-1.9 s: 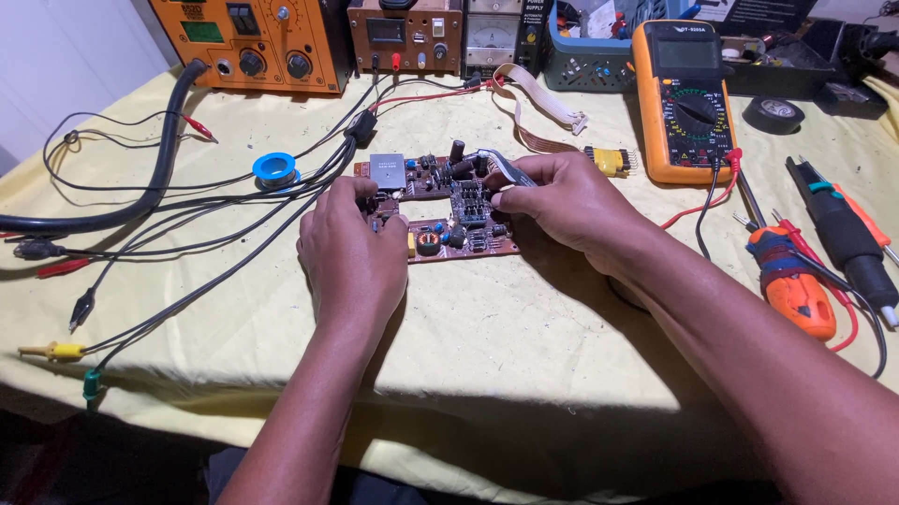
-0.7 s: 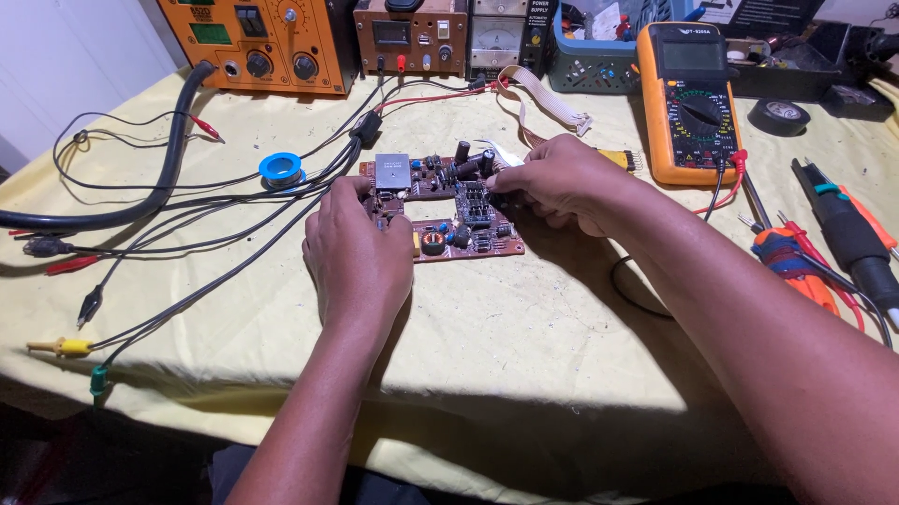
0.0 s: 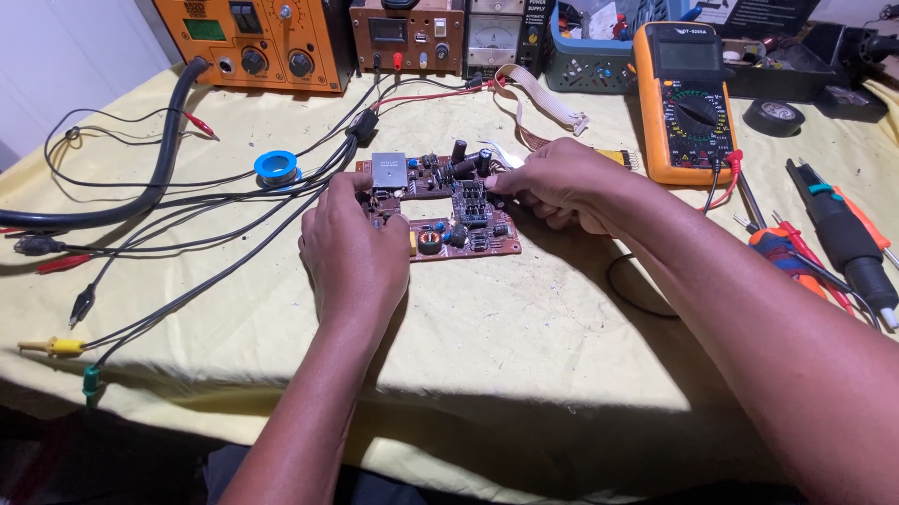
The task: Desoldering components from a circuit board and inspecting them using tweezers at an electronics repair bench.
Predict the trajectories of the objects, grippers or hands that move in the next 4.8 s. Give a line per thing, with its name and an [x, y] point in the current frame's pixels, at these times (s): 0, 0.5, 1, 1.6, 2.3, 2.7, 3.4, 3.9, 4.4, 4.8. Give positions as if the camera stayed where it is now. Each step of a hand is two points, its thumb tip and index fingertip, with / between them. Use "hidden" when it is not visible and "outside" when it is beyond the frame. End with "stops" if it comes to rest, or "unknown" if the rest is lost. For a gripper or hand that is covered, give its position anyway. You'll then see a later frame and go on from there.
curved metal tweezers: [506, 159] [495, 154] [510, 161] [503, 159] [500, 160] [512, 166] [514, 173] [510, 174] [516, 173] [530, 183]
right hand: [495, 187]/[516, 197] [494, 186]/[517, 199] [497, 191]/[523, 200] [495, 190]/[518, 201] [491, 188]/[514, 200] [525, 175]/[526, 196] [520, 207]/[514, 228] [516, 199]/[512, 222] [524, 188]/[525, 206] [520, 182]/[523, 204]

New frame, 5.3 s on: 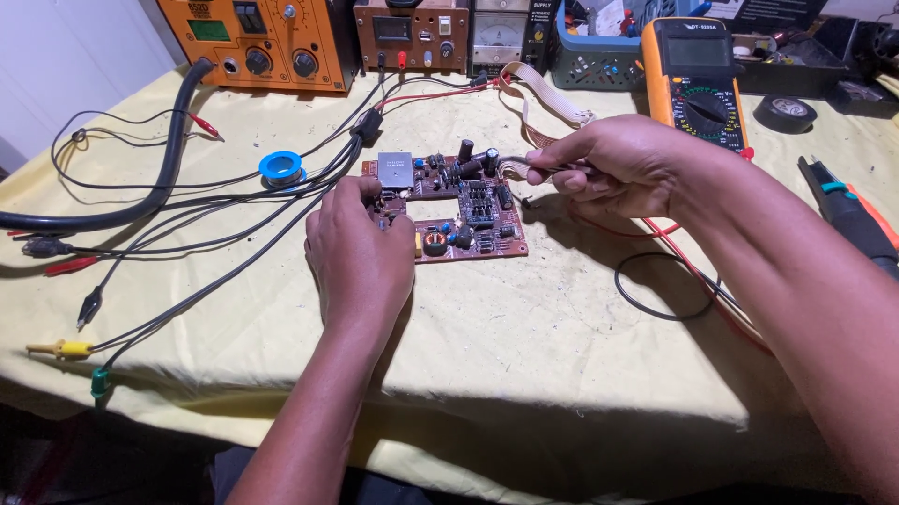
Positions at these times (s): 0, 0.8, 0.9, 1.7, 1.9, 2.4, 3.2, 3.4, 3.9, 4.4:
curved metal tweezers: [548, 166] [598, 219] [600, 221] [595, 231] [590, 231] [585, 235] [584, 239] [584, 239] [582, 239] [596, 188]
small black capacitor: hidden [564, 195] [563, 197] [557, 205] [553, 207] [547, 215] [544, 219] [543, 220] [542, 220] [546, 202]
left hand: [394, 231]/[376, 190] [548, 208]/[544, 205] [553, 209]/[551, 210] [546, 205]/[544, 203] [543, 206]/[540, 196] [532, 220]/[544, 227] [555, 225]/[546, 232] [556, 225]/[551, 234] [544, 230]/[537, 227] [565, 267]/[566, 264]
right hand: [536, 161]/[532, 181] [611, 224]/[592, 250] [610, 226]/[589, 254] [600, 234]/[581, 261] [596, 236]/[578, 262] [591, 239]/[575, 266] [590, 239]/[574, 269] [588, 241]/[575, 271] [586, 239]/[574, 269] [592, 186]/[596, 218]

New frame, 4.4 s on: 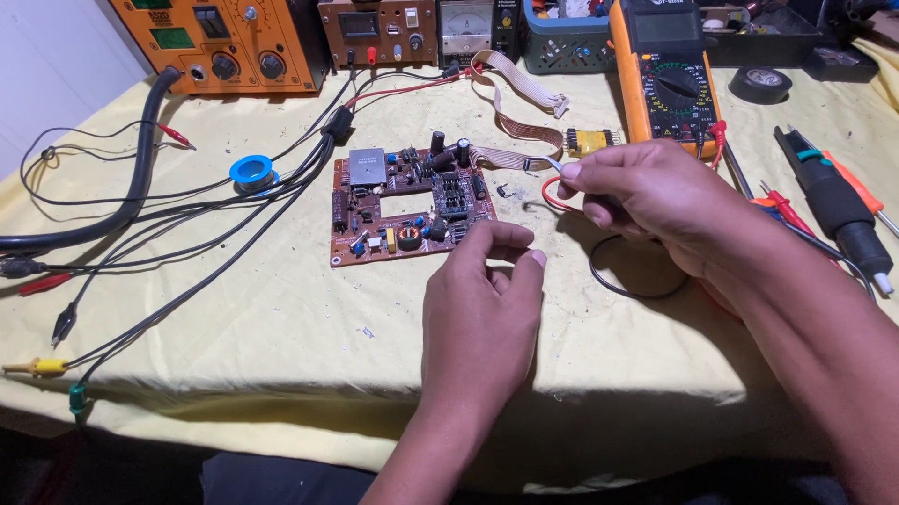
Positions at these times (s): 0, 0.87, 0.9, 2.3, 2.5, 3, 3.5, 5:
curved metal tweezers: [565, 171] [553, 165] [553, 165] [517, 167] [517, 166] [539, 147] [535, 158] [492, 151]
small black capacitor: [514, 189] [521, 163] [522, 162] hidden hidden hidden hidden hidden
left hand: [532, 253]/[535, 250] [537, 264]/[542, 260] [538, 264]/[542, 260] [541, 269]/[545, 265] [541, 267]/[545, 266] [441, 224]/[443, 202] [374, 222]/[334, 188] [366, 225]/[331, 185]
right hand: [561, 170]/[567, 202] [553, 167]/[549, 196] [553, 168]/[548, 196] [516, 168]/[523, 190] [518, 167]/[527, 194] [542, 160]/[538, 179] [531, 187]/[531, 189] [480, 181]/[497, 191]

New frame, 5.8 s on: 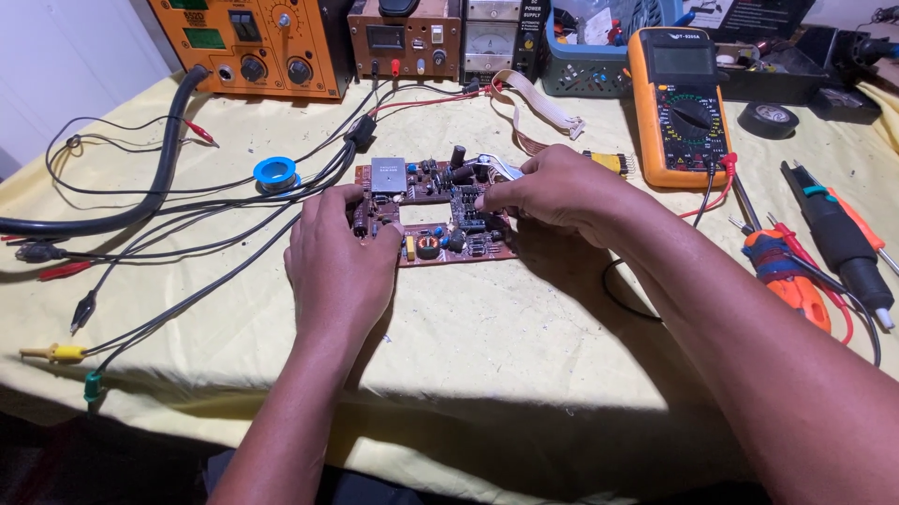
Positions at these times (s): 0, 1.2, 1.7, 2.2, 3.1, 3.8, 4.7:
curved metal tweezers: [507, 170] [510, 173] [507, 172] [507, 175] [510, 172] [507, 192] [573, 145]
right hand: [491, 202]/[516, 206] [492, 195]/[519, 205] [491, 206]/[495, 210] [475, 214]/[482, 210] [488, 213]/[488, 203] [492, 222]/[486, 217] [526, 171]/[528, 166]

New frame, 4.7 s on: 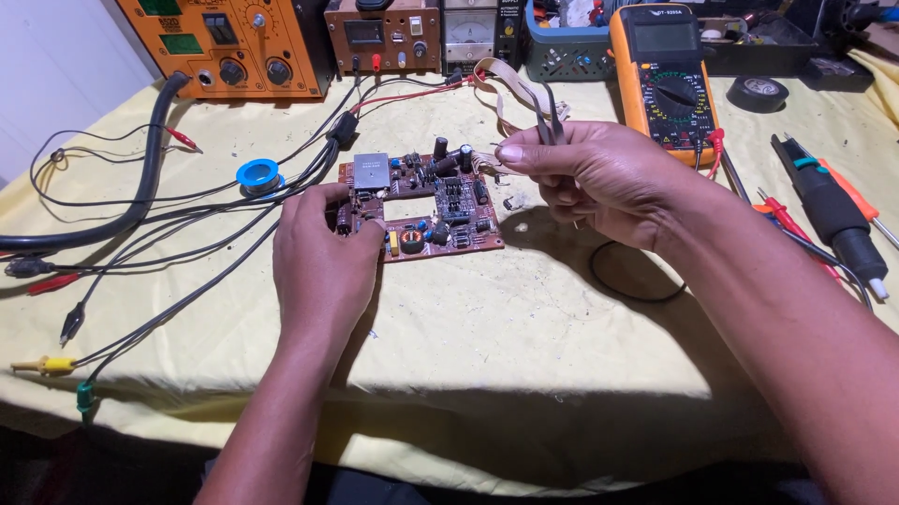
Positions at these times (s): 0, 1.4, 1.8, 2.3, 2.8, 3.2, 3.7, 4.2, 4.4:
curved metal tweezers: [549, 129] [528, 159] [503, 145] [487, 147] [486, 145] [484, 146] [483, 145] [490, 146] [491, 146]
right hand: [503, 158]/[506, 153] [512, 189]/[521, 198] [494, 177]/[500, 182] [462, 184]/[499, 161] [463, 183]/[499, 165] [462, 183]/[497, 174] [459, 184]/[492, 186] [489, 167]/[488, 175] [498, 169]/[491, 184]

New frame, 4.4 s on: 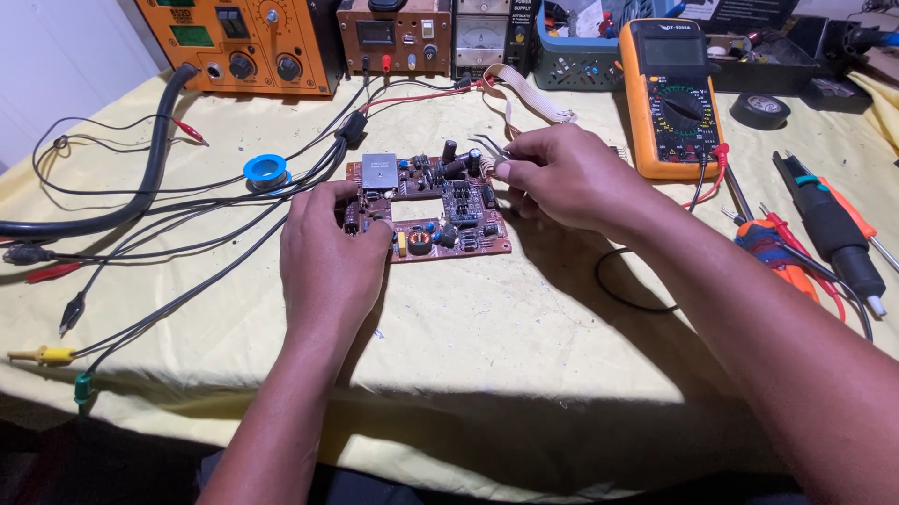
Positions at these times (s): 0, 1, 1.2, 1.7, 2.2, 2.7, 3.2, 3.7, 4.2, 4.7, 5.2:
curved metal tweezers: [500, 151] [500, 178] [492, 172] [488, 165] [499, 171] [495, 148] [491, 154] [487, 154] [485, 154] [503, 148] [500, 161]
right hand: [507, 174]/[499, 189] [511, 176]/[496, 185] [510, 171]/[496, 180] [502, 162]/[499, 171] [505, 175]/[495, 177] [502, 151]/[511, 174] [472, 184]/[505, 193] [465, 185]/[505, 192] [466, 184]/[503, 193] [490, 184]/[501, 183] [484, 207]/[470, 188]

